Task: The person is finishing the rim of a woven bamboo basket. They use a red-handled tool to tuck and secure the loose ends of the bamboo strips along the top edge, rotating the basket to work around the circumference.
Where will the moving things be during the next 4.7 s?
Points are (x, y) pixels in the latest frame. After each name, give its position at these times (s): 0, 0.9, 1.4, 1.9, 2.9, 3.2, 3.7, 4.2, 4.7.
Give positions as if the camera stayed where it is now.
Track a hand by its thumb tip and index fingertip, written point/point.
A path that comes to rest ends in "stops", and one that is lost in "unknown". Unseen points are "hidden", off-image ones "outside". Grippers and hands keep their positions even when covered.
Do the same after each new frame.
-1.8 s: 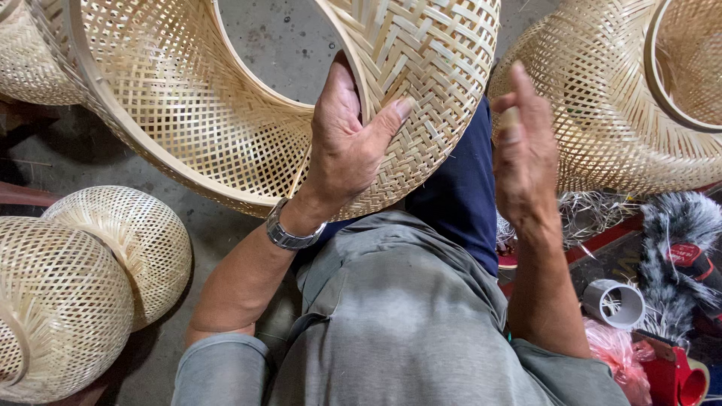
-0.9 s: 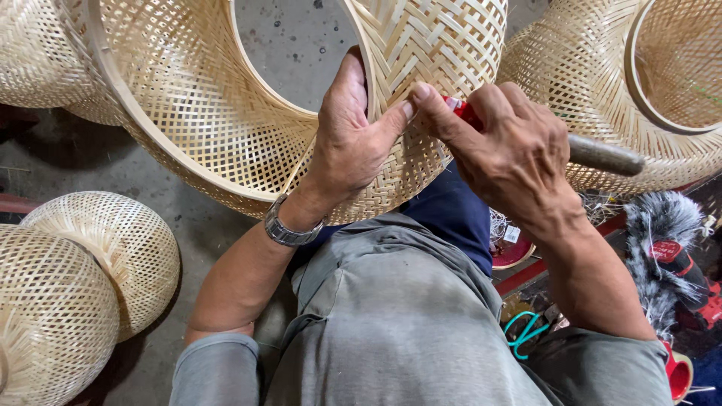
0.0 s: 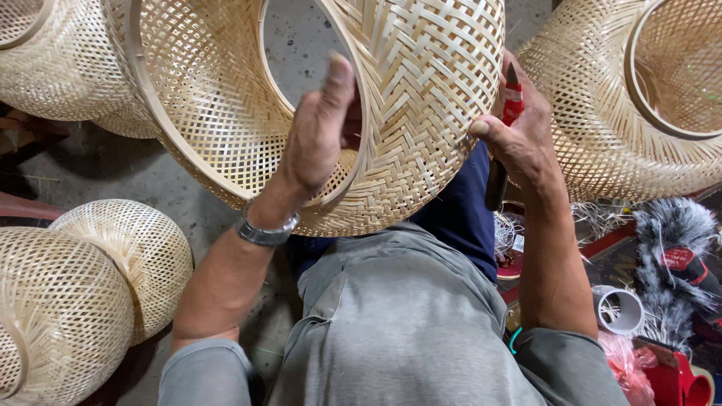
round woven bamboo basket: (305, 85) (265, 70) (239, 60) (198, 68) (206, 77) (216, 70) (232, 66) (194, 67) (198, 75)
knife with red-wrapped handle: (507, 135) (494, 152) (456, 152) (449, 114) (446, 128) (434, 134) (442, 130) (452, 114) (430, 121)
right hand: (470, 127)/(487, 42) (447, 130)/(471, 99) (368, 158)/(378, 88) (390, 117)/(444, 10) (389, 143)/(437, 45) (378, 144)/(436, 52) (398, 105)/(417, 84) (389, 111)/(447, 20) (376, 144)/(420, 42)

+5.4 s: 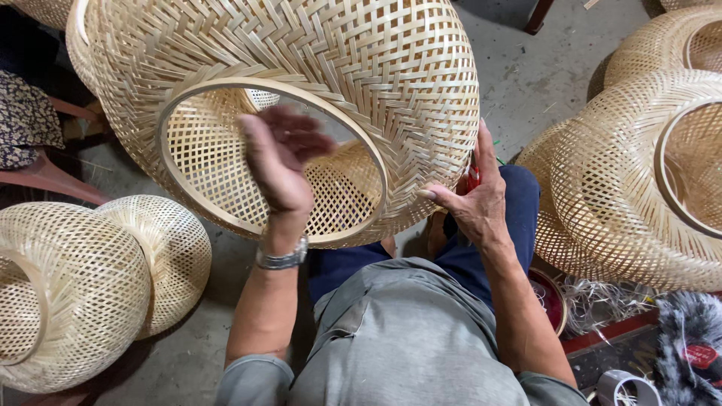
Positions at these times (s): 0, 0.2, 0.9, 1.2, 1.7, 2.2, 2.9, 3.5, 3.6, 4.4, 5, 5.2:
round woven bamboo basket: (284, 96) (294, 100) (306, 97) (289, 99) (272, 107) (267, 110) (258, 106) (272, 113) (279, 110) (267, 98) (269, 110) (290, 111)
knife with red-wrapped handle: (473, 180) (475, 186) (478, 219) (471, 228) (448, 171) (429, 163) (482, 158) (482, 178) (488, 180) (447, 205) (496, 190) (487, 184)
left hand: (244, 122)/(293, 107) (190, 83)/(252, 89) (296, 9)/(296, 20) (295, 13)/(289, 5) (290, 38)/(281, 29) (304, 58)/(303, 56) (319, 82)/(311, 92) (375, 163)/(331, 109) (286, 145)/(285, 125) (287, 53)/(296, 111) (342, 95)/(336, 134) (362, 112)/(357, 134)
right hand: (421, 189)/(478, 113) (423, 194)/(480, 117) (472, 182)/(481, 155) (482, 192)/(467, 188) (437, 172)/(465, 118) (403, 165)/(439, 97) (429, 151)/(483, 77) (427, 186)/(475, 94) (435, 192)/(480, 102) (402, 211)/(437, 143) (451, 174)/(496, 113) (440, 172)/(484, 99)

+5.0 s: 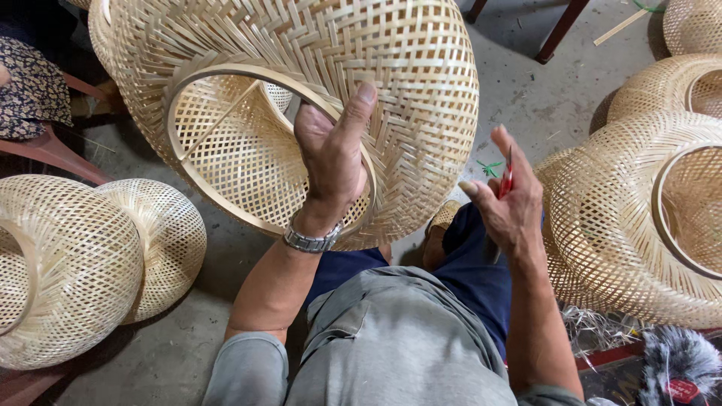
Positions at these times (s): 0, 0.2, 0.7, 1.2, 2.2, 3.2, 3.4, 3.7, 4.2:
round woven bamboo basket: (296, 101) (313, 106) (314, 108) (346, 114) (326, 94) (348, 95) (352, 105) (281, 123) (305, 124)
knife with red-wrapped handle: (501, 201) (494, 194) (506, 142) (535, 168) (491, 152) (523, 174) (513, 174) (478, 172) (488, 189)
left hand: (366, 95)/(356, 131) (385, 112)/(377, 133) (399, 136)/(394, 141) (314, 127)/(338, 129) (400, 142)/(375, 106) (384, 123)/(380, 108) (382, 129)/(375, 101) (372, 132)/(360, 116) (386, 160)/(379, 156)
right hand: (459, 182)/(506, 128) (450, 178)/(497, 113) (445, 144)/(527, 70) (465, 167)/(528, 86) (437, 148)/(509, 96) (471, 160)/(532, 114) (463, 155)/(522, 105) (438, 143)/(462, 104) (456, 163)/(470, 139)

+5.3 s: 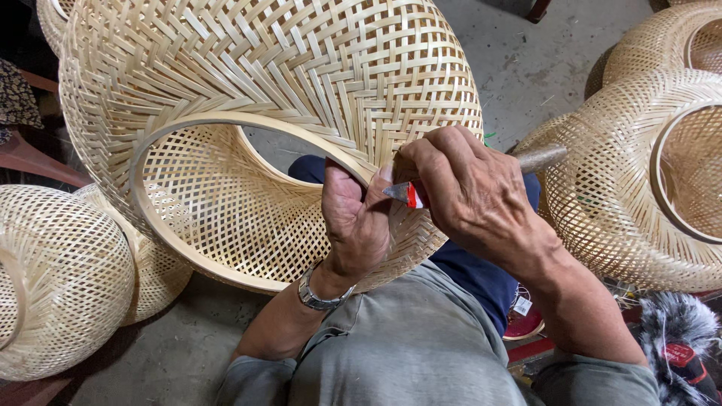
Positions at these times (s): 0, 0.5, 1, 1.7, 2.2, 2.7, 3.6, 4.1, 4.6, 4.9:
round woven bamboo basket: (271, 124) (270, 125) (297, 139) (318, 142) (321, 140) (326, 137) (300, 111) (320, 109) (318, 111) (329, 111)
knife with red-wrapped handle: (474, 175) (464, 180) (505, 178) (500, 193) (498, 199) (501, 196) (526, 192) (542, 190) (500, 168) (502, 153)
left hand: (388, 174)/(376, 153) (383, 169)/(371, 147) (368, 160)/(353, 117) (370, 155)/(359, 102) (373, 155)/(361, 98) (385, 135)/(374, 102) (378, 105)/(363, 83) (404, 110)/(393, 82) (405, 117)/(396, 88) (410, 122)/(404, 93)
right hand: (416, 174)/(410, 143) (413, 176)/(411, 146) (464, 158)/(485, 113) (457, 173)/(484, 134) (457, 174)/(485, 130) (461, 171)/(488, 128) (490, 156)/(493, 116) (457, 175)/(477, 110) (437, 185)/(448, 130) (431, 192)/(430, 137)

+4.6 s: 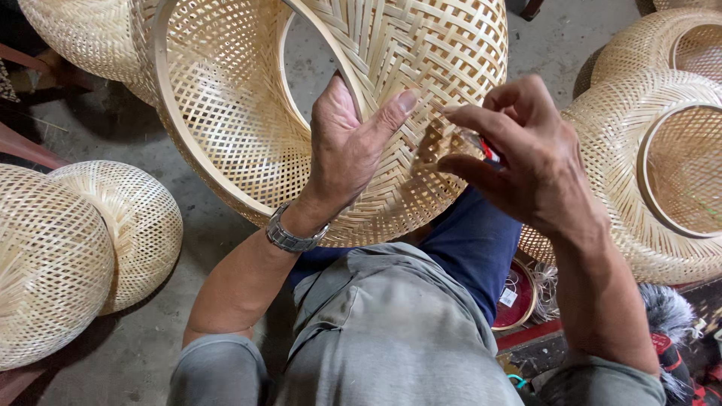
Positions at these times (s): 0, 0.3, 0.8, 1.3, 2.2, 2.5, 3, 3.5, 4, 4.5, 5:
round woven bamboo basket: (319, 90) (330, 91) (328, 93) (345, 95) (297, 78) (283, 81) (285, 87) (278, 93) (189, 98) (153, 152) (174, 140)
knife with red-wrapped handle: (502, 156) (505, 140) (496, 146) (531, 154) (515, 176) (469, 168) (479, 179) (483, 235) (451, 200) (373, 163) (376, 161)
left hand: (409, 99)/(401, 69) (414, 105)/(408, 76) (408, 102)/(401, 97) (404, 124)/(398, 77) outside outside outside outside (242, 10)/outside (217, 67)/(215, 79) (235, 79)/(228, 76)
right hand: (437, 172)/(450, 115) (431, 179)/(433, 122) (430, 175)/(434, 120) (486, 160)/(534, 64) (463, 144)/(486, 118) (436, 137)/(448, 120) (431, 155)/(439, 125) (476, 186)/(465, 185) (434, 177)/(424, 165) (327, 166)/(327, 124) (329, 164)/(335, 128)

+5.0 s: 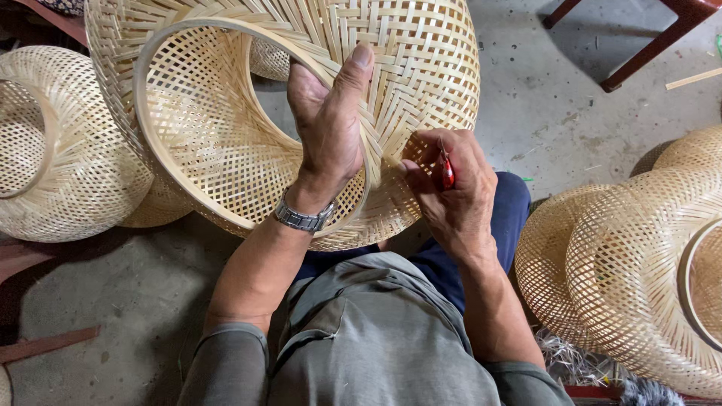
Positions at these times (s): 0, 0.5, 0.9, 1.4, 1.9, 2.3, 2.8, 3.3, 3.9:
round woven bamboo basket: (284, 96) (318, 106) (343, 113) (353, 110) (354, 109) (338, 105) (338, 91) (353, 85) (354, 88)
knife with red-wrapped handle: (448, 175) (498, 172) (502, 175) (489, 165) (485, 180) (479, 174) (513, 177) (478, 188) (477, 173)
left hand: (359, 61)/(349, 57) (351, 65)/(347, 37) (383, 69)/(386, 43) (393, 63)/(400, 37) (413, 51)/(417, 29) (414, 51)/outside (385, 47)/(387, 20) (389, 53)/(395, 32) (400, 90)/(398, 55)
right hand: (402, 164)/(423, 133) (442, 174)/(485, 118) (445, 200)/(462, 134) (442, 191)/(456, 134) (437, 201)/(445, 147) (436, 194)/(446, 139) (501, 136)/(514, 110) (445, 160)/(480, 115) (442, 144)/(475, 122)

